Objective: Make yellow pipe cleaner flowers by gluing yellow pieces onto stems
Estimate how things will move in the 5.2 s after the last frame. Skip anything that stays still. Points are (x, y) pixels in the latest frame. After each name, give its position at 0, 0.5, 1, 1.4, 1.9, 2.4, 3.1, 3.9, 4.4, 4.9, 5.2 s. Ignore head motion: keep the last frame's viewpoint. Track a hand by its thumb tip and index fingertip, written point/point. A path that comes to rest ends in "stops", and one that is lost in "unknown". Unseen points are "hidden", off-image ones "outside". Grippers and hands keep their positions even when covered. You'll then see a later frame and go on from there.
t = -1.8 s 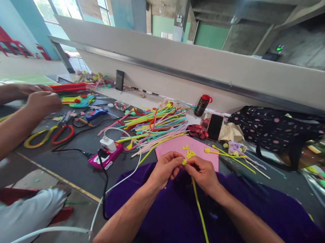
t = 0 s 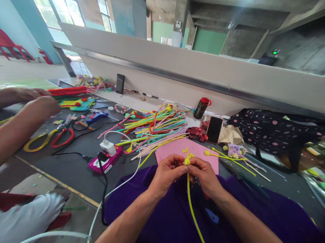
yellow pipe cleaner stem with coiled head: (189, 199) (189, 199) (196, 199) (191, 199) (191, 198) (172, 187) (165, 195) (168, 193) stops
small yellow piece: hidden hidden hidden hidden hidden hidden hidden (194, 155) (188, 161) stops
left hand: (187, 167)/(185, 162) (186, 167)/(184, 163) (186, 165)/(184, 162) (186, 166)/(182, 168) (186, 166)/(184, 166) (174, 157)/(171, 160) (184, 160)/(181, 165) (186, 161)/(183, 165) (184, 159)/(182, 162) (186, 161)/(185, 164) (185, 160)/(184, 164)
right hand: (187, 167)/(186, 168) (185, 168)/(186, 170) (188, 166)/(187, 170) (185, 169)/(185, 171) (183, 170)/(184, 175) (178, 197)/(176, 202) (195, 160)/(192, 160) (196, 154)/(195, 156) (190, 162)/(189, 163) (188, 163)/(189, 167) (188, 164)/(188, 167)

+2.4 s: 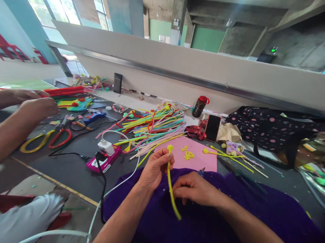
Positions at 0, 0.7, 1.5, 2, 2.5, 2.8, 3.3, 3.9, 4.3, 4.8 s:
yellow pipe cleaner stem with coiled head: (170, 185) (164, 193) (166, 192) (166, 190) (167, 192) (167, 192) (167, 193) (170, 195) stops
small yellow piece: hidden hidden (193, 154) (186, 159) (185, 159) (184, 159) (184, 159) hidden hidden hidden
left hand: (172, 155)/(170, 159) (182, 158)/(179, 163) (184, 159)/(181, 163) (182, 157)/(181, 160) (184, 160)/(183, 163) (183, 159)/(183, 162) stops
right hand: (176, 195)/(174, 200) (194, 158)/(190, 158) (195, 153)/(193, 154) (188, 160)/(187, 161) (186, 161)/(187, 165) (186, 162)/(186, 165) (186, 162)/(187, 166) (185, 161)/(185, 164) stops

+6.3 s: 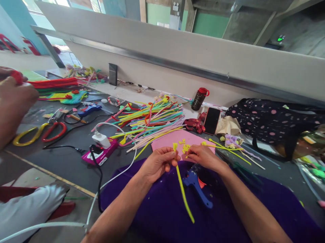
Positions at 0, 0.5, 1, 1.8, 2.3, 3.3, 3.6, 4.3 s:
yellow pipe cleaner stem with coiled head: (181, 184) (177, 188) (177, 188) (162, 192) (168, 190) (177, 194) stops
blue hot glue gun: (194, 182) (194, 182) (190, 179) (209, 177) (214, 184) (224, 182) (229, 185) (218, 185)
left hand: (177, 155)/(178, 154) (177, 157)/(173, 159) (178, 158)/(175, 160) (179, 160)/(174, 161) (182, 160)/(180, 165) (186, 163)/(184, 166) stops
right hand: (189, 155)/(186, 156) (191, 152)/(189, 154) (196, 194)/(205, 185) (223, 182)/(205, 178) (230, 197)/(205, 188) (228, 197)/(209, 183) (228, 200)/(211, 187) (219, 199)/(205, 196)

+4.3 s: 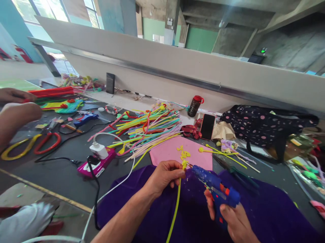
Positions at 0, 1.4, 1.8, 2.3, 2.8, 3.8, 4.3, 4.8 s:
blue hot glue gun: (217, 190) (216, 190) (217, 191) (217, 191) (217, 191) (204, 187) (207, 195) (207, 195)
small yellow piece: hidden hidden hidden hidden hidden hidden (184, 158) (200, 161)
left hand: (185, 172)/(184, 172) (185, 171)/(184, 172) (185, 171)/(184, 172) (185, 171)/(184, 172) (185, 170)/(184, 172) (178, 161)/(178, 164) (180, 164)/(180, 167) (182, 167)/(181, 170)
right hand: (219, 205)/(206, 203) (219, 205)/(207, 207) (219, 207)/(208, 207) (220, 209)/(207, 208) (219, 208)/(207, 209) (212, 191)/(209, 183) (188, 163)/(186, 163) (203, 162)/(202, 162)

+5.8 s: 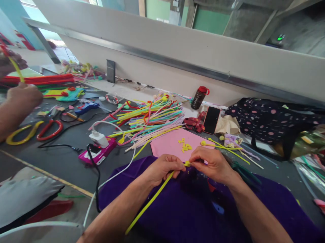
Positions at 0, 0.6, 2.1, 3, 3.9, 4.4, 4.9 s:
yellow pipe cleaner stem with coiled head: (155, 196) (157, 197) (162, 191) (155, 192) (161, 189) (165, 189) (159, 190)
small yellow piece: (189, 162) (189, 164) (188, 160) (189, 163) (186, 154) (188, 158) (186, 159)
left hand: (184, 165)/(185, 171) (187, 168)/(184, 173) (182, 164)/(183, 170) (184, 165)/(184, 171) (182, 160)/(183, 163) (185, 163)/(184, 167) (183, 161)/(182, 167)
right hand: (194, 163)/(191, 165) (193, 165)/(190, 167) (196, 166)/(191, 155) (191, 167)/(186, 161) (193, 159)/(189, 150) (186, 166)/(185, 154) (188, 164)/(184, 157)

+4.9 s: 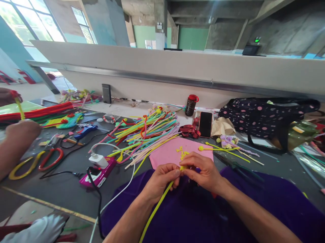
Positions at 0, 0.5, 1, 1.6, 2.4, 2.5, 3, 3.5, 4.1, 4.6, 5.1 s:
yellow pipe cleaner stem with coiled head: (159, 203) (162, 202) (161, 202) (168, 201) (170, 201) (169, 201) (184, 198) (182, 205) (188, 206) (188, 206) (193, 206)
small yellow piece: (182, 168) (182, 168) (182, 169) (182, 171) (184, 169) (183, 169) (173, 160) (170, 161) (177, 165) (178, 165) (177, 169)
left hand: (180, 170)/(181, 177) (180, 169)/(180, 176) (180, 170)/(180, 176) (181, 174)/(179, 176) (181, 174)/(180, 176) (181, 173)/(179, 176) (175, 166)/(173, 167) (173, 167)/(172, 170) (179, 173)/(176, 173) (180, 173)/(177, 173) (175, 176)/(179, 171)
right hand: (184, 173)/(180, 167) (184, 171)/(179, 168) (185, 172)/(181, 171) (184, 177)/(179, 170) (184, 176)/(179, 169) (184, 176)/(179, 162) (176, 180)/(177, 182) (175, 184)/(176, 188) (178, 182)/(182, 183) (178, 179)/(181, 181) (179, 184)/(181, 186)

